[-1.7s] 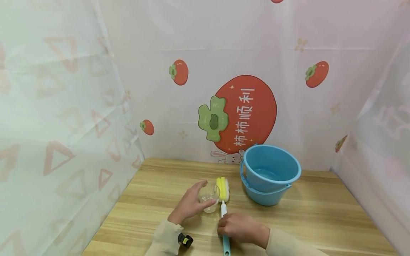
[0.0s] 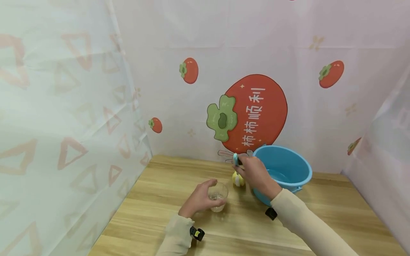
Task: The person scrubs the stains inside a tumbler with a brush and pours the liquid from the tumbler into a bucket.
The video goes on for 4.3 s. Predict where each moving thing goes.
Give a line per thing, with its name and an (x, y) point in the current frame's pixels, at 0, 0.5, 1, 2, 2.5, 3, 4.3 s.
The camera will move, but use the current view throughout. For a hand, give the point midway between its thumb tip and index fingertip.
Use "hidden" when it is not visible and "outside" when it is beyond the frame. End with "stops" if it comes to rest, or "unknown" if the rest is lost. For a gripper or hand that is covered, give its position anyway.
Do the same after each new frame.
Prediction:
yellow sponge brush with light blue handle: (237, 170) (239, 162) (238, 150) (224, 165) (222, 172) (221, 178) (219, 179)
right hand: (232, 168) (235, 151) (234, 136) (218, 154) (217, 162) (215, 169) (213, 171)

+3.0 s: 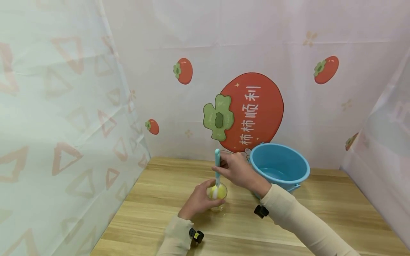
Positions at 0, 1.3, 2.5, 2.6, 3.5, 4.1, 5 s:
yellow sponge brush with light blue handle: (218, 178) (216, 179) (215, 178) (215, 175) (213, 179) (214, 168) (214, 167)
right hand: (211, 169) (209, 171) (207, 170) (208, 167) (207, 172) (208, 160) (208, 159)

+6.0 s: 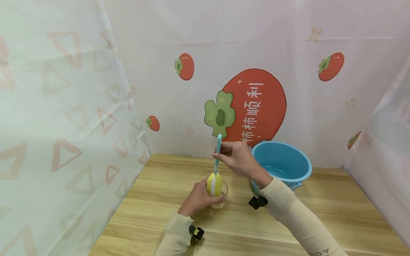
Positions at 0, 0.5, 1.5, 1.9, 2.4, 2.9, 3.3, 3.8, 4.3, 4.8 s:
yellow sponge brush with light blue handle: (217, 166) (215, 174) (218, 167) (219, 172) (221, 166) (221, 175) (220, 176) (223, 165) (222, 172) (221, 167)
right hand: (210, 157) (209, 165) (212, 158) (212, 163) (214, 157) (215, 166) (214, 173) (215, 161) (215, 169) (214, 165)

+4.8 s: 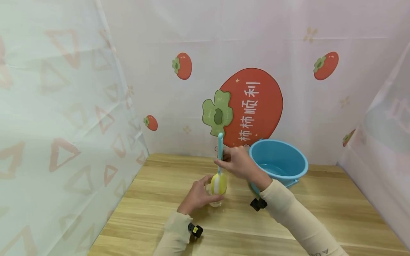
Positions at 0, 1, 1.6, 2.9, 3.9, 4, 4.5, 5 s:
yellow sponge brush with light blue handle: (220, 165) (217, 170) (216, 172) (213, 172) (214, 167) (215, 163) (214, 170) (216, 164)
right hand: (213, 163) (210, 167) (208, 169) (206, 171) (206, 165) (207, 160) (207, 167) (209, 161)

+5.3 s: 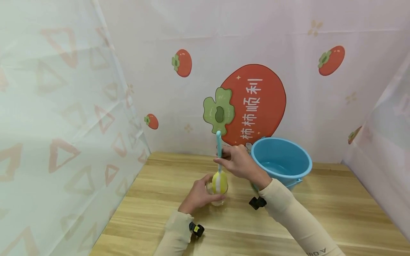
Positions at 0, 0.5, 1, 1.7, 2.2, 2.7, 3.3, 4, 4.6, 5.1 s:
yellow sponge brush with light blue handle: (219, 164) (211, 165) (215, 164) (216, 164) (218, 164) (211, 166) (212, 165) (214, 166) (219, 163) (213, 164)
right hand: (212, 162) (203, 164) (207, 163) (207, 164) (209, 162) (204, 164) (204, 163) (206, 165) (210, 162) (206, 162)

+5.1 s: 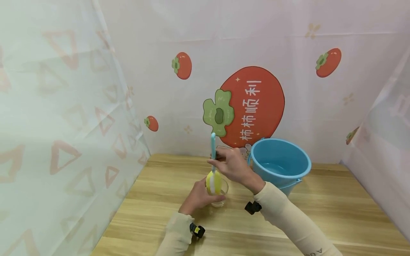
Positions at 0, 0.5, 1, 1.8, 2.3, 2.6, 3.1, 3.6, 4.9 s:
yellow sponge brush with light blue handle: (213, 165) (220, 167) (219, 167) (222, 164) (221, 167) (220, 164) (218, 165) (217, 163) (216, 173)

